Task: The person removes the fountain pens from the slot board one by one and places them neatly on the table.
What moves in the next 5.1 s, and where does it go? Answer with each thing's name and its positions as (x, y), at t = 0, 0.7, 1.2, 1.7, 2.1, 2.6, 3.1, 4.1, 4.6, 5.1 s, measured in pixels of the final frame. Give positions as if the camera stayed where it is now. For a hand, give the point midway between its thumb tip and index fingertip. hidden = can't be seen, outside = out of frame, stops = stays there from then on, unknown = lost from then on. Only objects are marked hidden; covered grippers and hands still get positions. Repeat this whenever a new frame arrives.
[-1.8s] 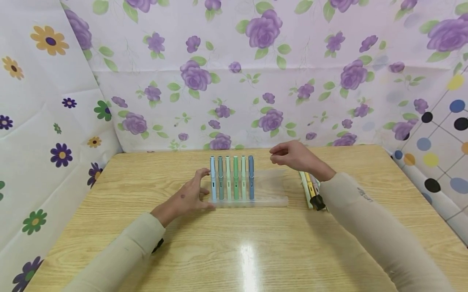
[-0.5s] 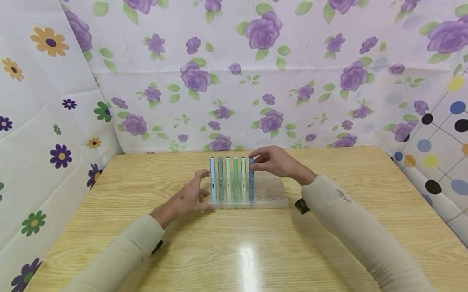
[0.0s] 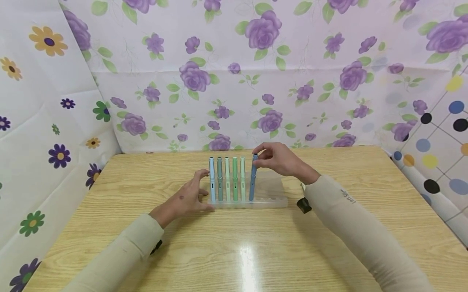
dark blue fountain pen: (253, 178) (272, 175) (287, 175) (304, 174) (316, 174) (323, 175) (330, 182) (326, 189) (324, 190) (318, 180)
right hand: (250, 159) (266, 153) (281, 153) (294, 151) (303, 150) (313, 155) (318, 162) (315, 172) (315, 172) (318, 166)

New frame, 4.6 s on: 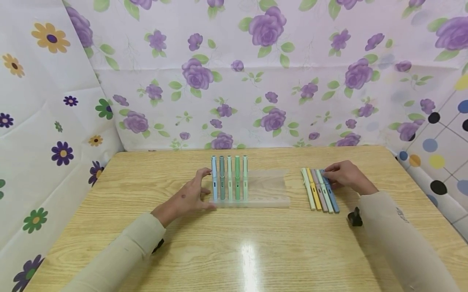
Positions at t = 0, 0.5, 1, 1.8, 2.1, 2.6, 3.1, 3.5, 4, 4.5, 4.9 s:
pale mint fountain pen: (245, 178) (245, 178) (245, 178) (245, 178) (245, 178) (245, 178) (246, 178) (249, 175) (274, 169) (296, 169) (310, 167)
right hand: (318, 172) (321, 166) (299, 154) (269, 154) (261, 155) (248, 157) (243, 163) (248, 157) (267, 147) (287, 145) (299, 144)

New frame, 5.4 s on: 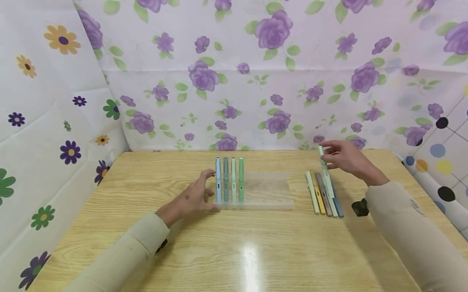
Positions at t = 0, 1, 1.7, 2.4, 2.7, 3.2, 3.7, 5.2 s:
pale mint fountain pen: (327, 173) (343, 189) (342, 194) stops
right hand: (315, 150) (332, 168) (329, 178) (329, 176) (326, 166) (299, 162) (272, 161) (239, 165)

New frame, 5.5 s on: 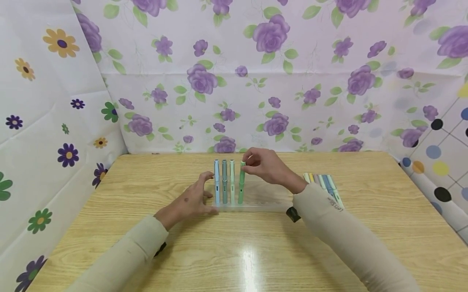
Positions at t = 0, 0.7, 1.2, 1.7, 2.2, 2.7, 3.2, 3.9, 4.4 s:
green fountain pen: (242, 182) (268, 177) (296, 175) (318, 175) (333, 174) (343, 180) (345, 191) (344, 196) (343, 197)
right hand: (240, 166) (264, 155) (285, 149) (304, 147) (320, 149) (330, 159) (332, 170) (331, 178) (331, 177)

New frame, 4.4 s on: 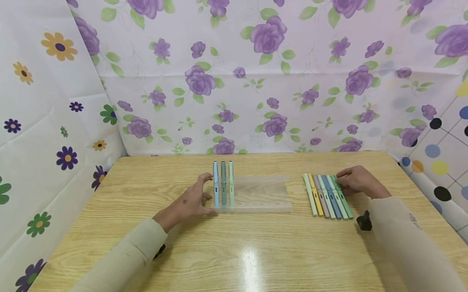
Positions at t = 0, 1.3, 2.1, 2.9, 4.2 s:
right hand: (330, 178) (292, 154) (259, 156) (236, 162) (234, 157)

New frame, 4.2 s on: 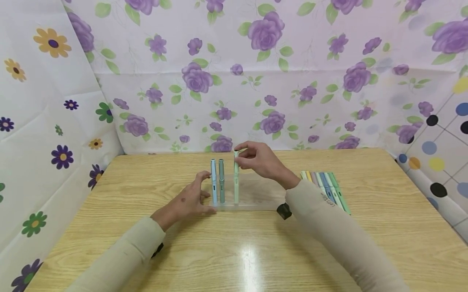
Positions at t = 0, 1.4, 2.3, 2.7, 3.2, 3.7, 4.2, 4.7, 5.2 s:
pale green fountain pen: (236, 177) (300, 167) (340, 175) (348, 187) (348, 194) (346, 193) stops
right hand: (232, 155) (293, 145) (328, 153) (335, 165) (334, 176) (332, 176) (335, 172) (324, 157) (301, 151)

